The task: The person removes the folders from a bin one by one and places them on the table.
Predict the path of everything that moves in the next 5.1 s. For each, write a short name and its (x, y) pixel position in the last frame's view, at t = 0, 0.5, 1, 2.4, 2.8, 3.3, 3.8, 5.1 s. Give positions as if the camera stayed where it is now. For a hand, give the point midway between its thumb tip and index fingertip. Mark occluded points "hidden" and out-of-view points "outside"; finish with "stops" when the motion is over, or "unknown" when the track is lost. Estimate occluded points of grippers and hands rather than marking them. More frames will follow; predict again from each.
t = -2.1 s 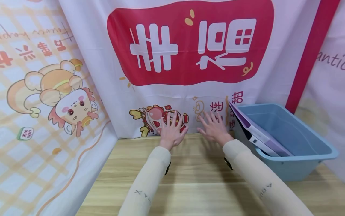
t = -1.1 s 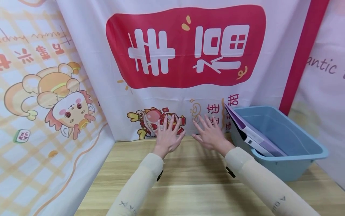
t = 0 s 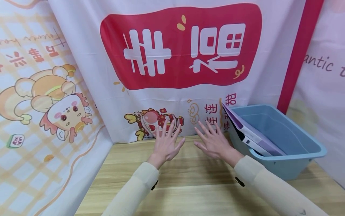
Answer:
left hand: (180, 133) (180, 135) (180, 135) (179, 139) (180, 140) (181, 139) (185, 138) (203, 132)
right hand: (192, 135) (193, 138) (194, 141) (199, 149) (202, 152) (206, 155) (214, 157) (251, 158)

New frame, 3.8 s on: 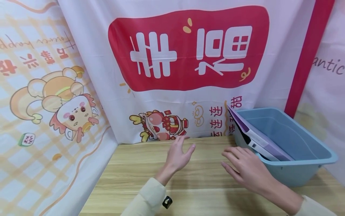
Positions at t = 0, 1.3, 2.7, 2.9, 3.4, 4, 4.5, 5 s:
left hand: (190, 140) (208, 134) (228, 125) (229, 125) (237, 127) (245, 130) (245, 126) (249, 124)
right hand: (218, 159) (257, 162) (287, 155) (286, 156) (289, 162) (290, 164) stops

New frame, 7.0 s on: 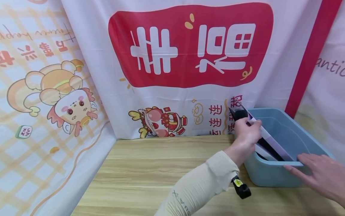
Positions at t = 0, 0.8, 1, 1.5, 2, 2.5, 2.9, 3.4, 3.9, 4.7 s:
light purple folder: (267, 133) (264, 128) (263, 124) (260, 121) (253, 114) (248, 113) (244, 112) (241, 113) (237, 117) (231, 122)
left hand: (257, 120) (249, 112) (247, 110) (236, 107) (229, 104) (222, 104) (212, 103) (201, 103) (192, 103) (182, 106)

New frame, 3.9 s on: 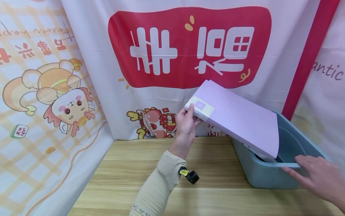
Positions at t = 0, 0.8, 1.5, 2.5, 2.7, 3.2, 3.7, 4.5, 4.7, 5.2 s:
light purple folder: (236, 118) (230, 123) (223, 131) (212, 141) (209, 143) (205, 148) (207, 153) (208, 157) (208, 157) (210, 160)
left hand: (191, 103) (181, 106) (173, 110) (163, 114) (162, 115) (162, 117) (169, 120) (173, 124) (174, 124) (178, 126)

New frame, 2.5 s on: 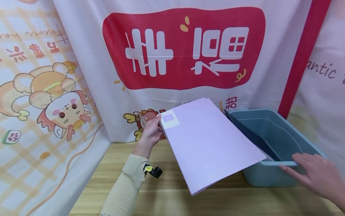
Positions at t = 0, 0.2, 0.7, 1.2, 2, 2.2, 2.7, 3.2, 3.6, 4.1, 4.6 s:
light purple folder: (210, 141) (206, 144) (202, 149) (205, 154) (206, 157) (206, 158) (208, 160) (209, 161) (210, 161) (211, 162) (212, 163)
left hand: (160, 115) (159, 116) (159, 118) (166, 121) (171, 125) (171, 125) (176, 127) (179, 128) (180, 129) (184, 135) (184, 136)

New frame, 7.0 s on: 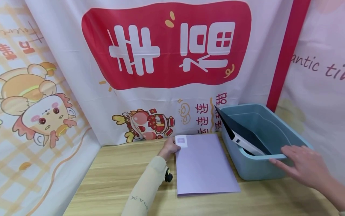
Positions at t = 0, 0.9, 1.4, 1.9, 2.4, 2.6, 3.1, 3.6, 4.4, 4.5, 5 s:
left hand: (176, 145) (175, 143) (177, 141) (181, 140) (184, 141) (185, 141) (189, 142) (197, 144) (209, 144) (211, 144) (217, 142)

